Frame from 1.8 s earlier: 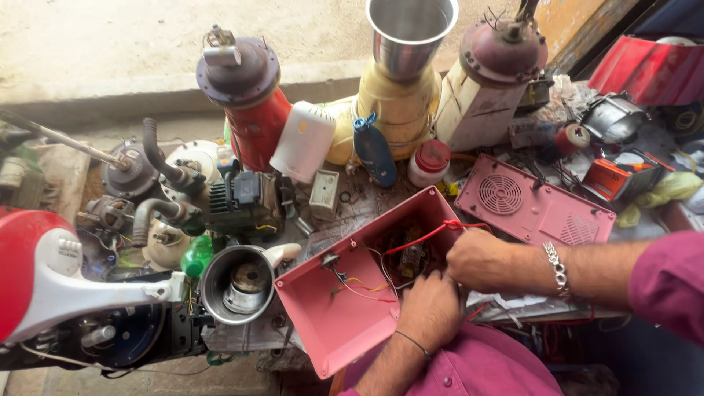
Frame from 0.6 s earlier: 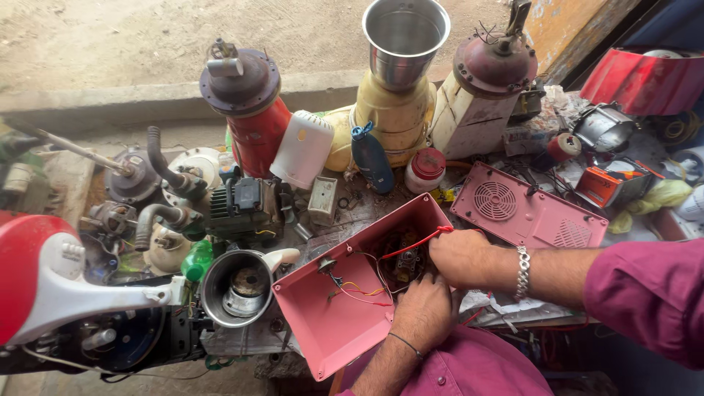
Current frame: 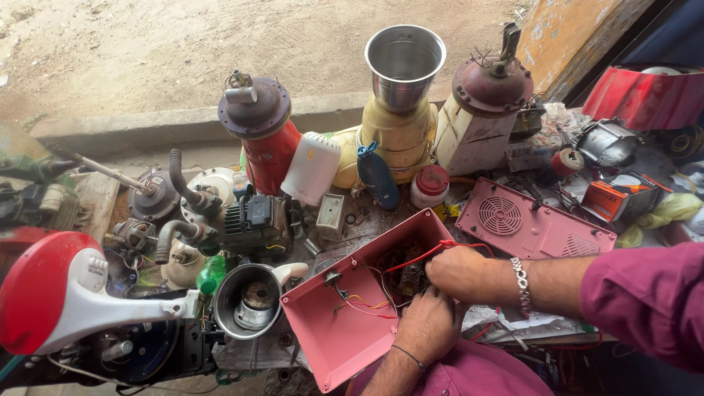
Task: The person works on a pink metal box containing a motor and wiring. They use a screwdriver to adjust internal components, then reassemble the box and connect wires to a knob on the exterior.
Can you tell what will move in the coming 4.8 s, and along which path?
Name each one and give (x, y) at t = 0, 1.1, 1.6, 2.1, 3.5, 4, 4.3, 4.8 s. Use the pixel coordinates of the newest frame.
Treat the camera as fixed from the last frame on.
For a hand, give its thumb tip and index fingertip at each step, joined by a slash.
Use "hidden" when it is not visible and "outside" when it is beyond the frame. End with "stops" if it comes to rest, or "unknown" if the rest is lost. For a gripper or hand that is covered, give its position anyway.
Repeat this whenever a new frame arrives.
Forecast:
green-handled screwdriver: hidden hidden hidden hidden (379, 253) (376, 254) (375, 254) (393, 240)
left hand: (466, 302)/(449, 296) (463, 299)/(448, 296) (467, 301)/(454, 294) (460, 307)/(453, 302) (429, 329)/(357, 257) (429, 328)/(357, 257) (429, 328)/(357, 257) (429, 326)/(406, 320)
right hand: (454, 290)/(447, 278) (457, 287)/(452, 275) (455, 285)/(455, 277) (450, 287)/(452, 283) (390, 258)/(373, 244) (387, 260)/(369, 247) (387, 259)/(369, 247) (368, 269)/(368, 260)

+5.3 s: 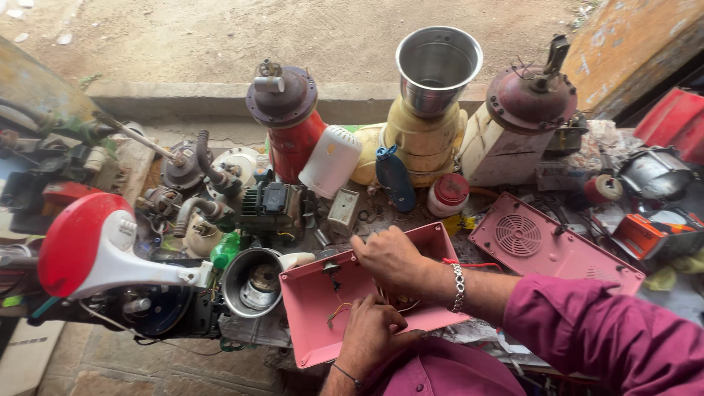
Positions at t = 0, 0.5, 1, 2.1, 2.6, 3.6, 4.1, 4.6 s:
pink motor housing box: (368, 293) (377, 293) (374, 293) (376, 291) (380, 291) (374, 294) (379, 293) (382, 286)
green-handled screwdriver: (425, 233) (449, 220) (430, 245) hidden hidden (561, 176) (500, 207) (476, 287)
left hand: (419, 338)/(401, 332) (437, 327)/(402, 257) (446, 316)/(424, 241) (463, 321)/(427, 254) (468, 321)/(426, 251) (464, 331)/(427, 255) (413, 315)/(386, 268) (423, 305)/(428, 285)
right hand: (372, 263)/(369, 249) (454, 225)/(457, 211) (440, 240)/(430, 230) (428, 243)/(431, 236) (442, 241)/(437, 232) (542, 168)/(545, 160) (480, 208)/(488, 200) (455, 293)/(449, 278)

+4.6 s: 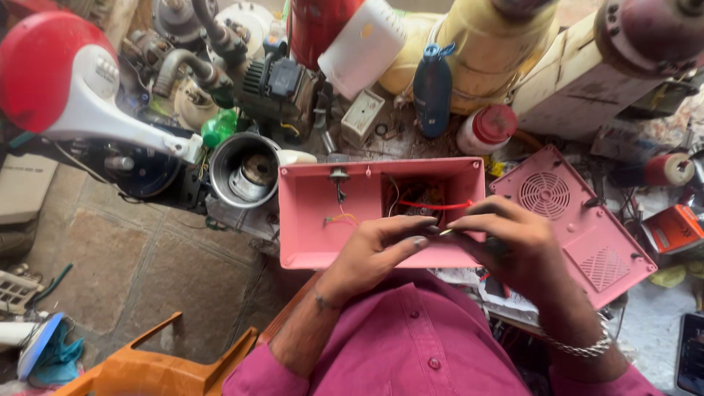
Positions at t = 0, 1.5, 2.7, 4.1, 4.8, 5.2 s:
green-handled screwdriver: (484, 240) (495, 227) (416, 241) (413, 240) (410, 244) (405, 237)
small metal screw: (443, 232) (405, 234) hidden hidden hidden hidden
left hand: (419, 242)/(431, 224) (401, 239)/(408, 227) (391, 237)/(404, 228) (401, 237)/(401, 243) (399, 238)/(402, 244) (385, 267)/(390, 225)
right hand: (458, 240)/(458, 224) (494, 233)/(542, 209) (419, 250)/(420, 225) (418, 248)/(411, 236) (413, 245)/(408, 230) (418, 248)/(408, 224)

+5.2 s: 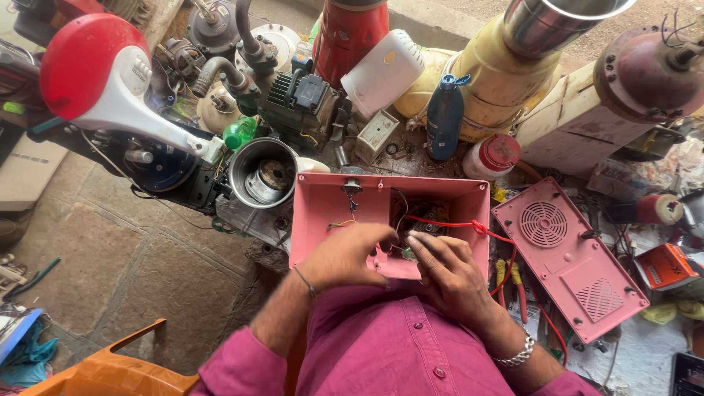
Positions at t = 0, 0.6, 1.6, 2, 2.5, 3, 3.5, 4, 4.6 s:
pink motor housing box: (391, 224) (390, 225) (390, 223) (386, 226) (390, 225) (394, 225) (397, 241) (393, 251) (388, 263)
green-handled screwdriver: (409, 252) (411, 258) (409, 256) (413, 263) (403, 262) (411, 272) (410, 283) (402, 264) (411, 278)
left hand: (386, 281)/(394, 241) (392, 279)/(398, 241) (391, 281)/(405, 237) (386, 287)/(400, 238) (387, 289)/(400, 238) (391, 294)/(398, 236) (386, 304)/(387, 287) unknown
right hand: (420, 264)/(413, 239) (403, 274)/(395, 249) (403, 279)/(401, 251) (406, 280)/(401, 255) (408, 277)/(404, 251) (409, 288)/(397, 268) (415, 292)/(408, 274) (409, 259)/(404, 238) (416, 292)/(412, 272)

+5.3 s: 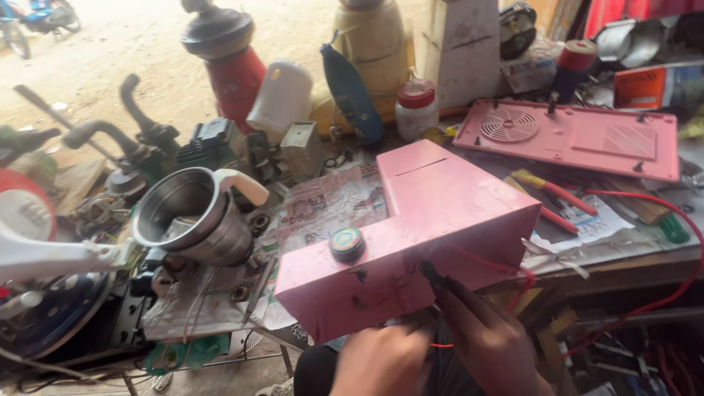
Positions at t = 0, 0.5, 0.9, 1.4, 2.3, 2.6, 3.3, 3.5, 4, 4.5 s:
pink motor housing box: (412, 240) (426, 231) (372, 226) (369, 228) (358, 246) (361, 245) (364, 244) (356, 250) stops
green-handled screwdriver: (438, 283) (428, 287) (393, 267) (391, 272) hidden hidden (420, 297) (396, 288) stops
left hand: (423, 332)/(419, 309) (381, 273)/(334, 250) (339, 255)/(300, 243) (331, 266)/(291, 239) (352, 208)/(332, 164) (354, 206)/(332, 164) (342, 203)/(330, 164) (331, 201)/(326, 168) (323, 208)/(325, 172) (323, 207)/(326, 173)
right hand: (446, 307)/(444, 283) (423, 310)/(421, 270) (391, 288)/(387, 257) (388, 292)/(393, 266) (374, 284)/(380, 264) (386, 304)/(388, 280) (414, 313)/(412, 277) (389, 293)/(386, 263) (393, 302)/(390, 269) (392, 300)/(389, 267)

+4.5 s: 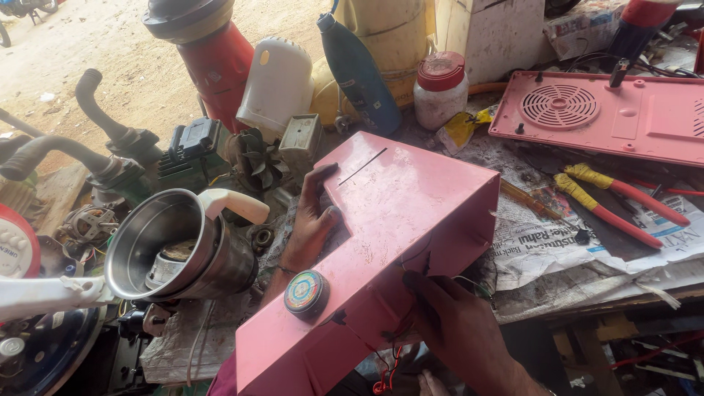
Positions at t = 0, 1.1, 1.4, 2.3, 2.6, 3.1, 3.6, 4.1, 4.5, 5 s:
pink motor housing box: (376, 259) (378, 255) (380, 255) (382, 255) (393, 251) (402, 249) (407, 248) (402, 252) stops
left hand: (334, 214)/(333, 169) (336, 214)/(334, 168) (337, 213)/(335, 169) (338, 214)/(336, 169) (346, 214)/(342, 169) (355, 212)/(347, 167) (360, 211)/(350, 167) stops
right hand: (417, 311)/(411, 274) (419, 308)/(410, 273) (420, 305)/(411, 273) (421, 300)/(417, 275) (420, 303)/(427, 269) (423, 299)/(431, 267) (432, 305)/(436, 284) (419, 318)/(433, 292) (429, 305)/(429, 288) (420, 310)/(427, 294)

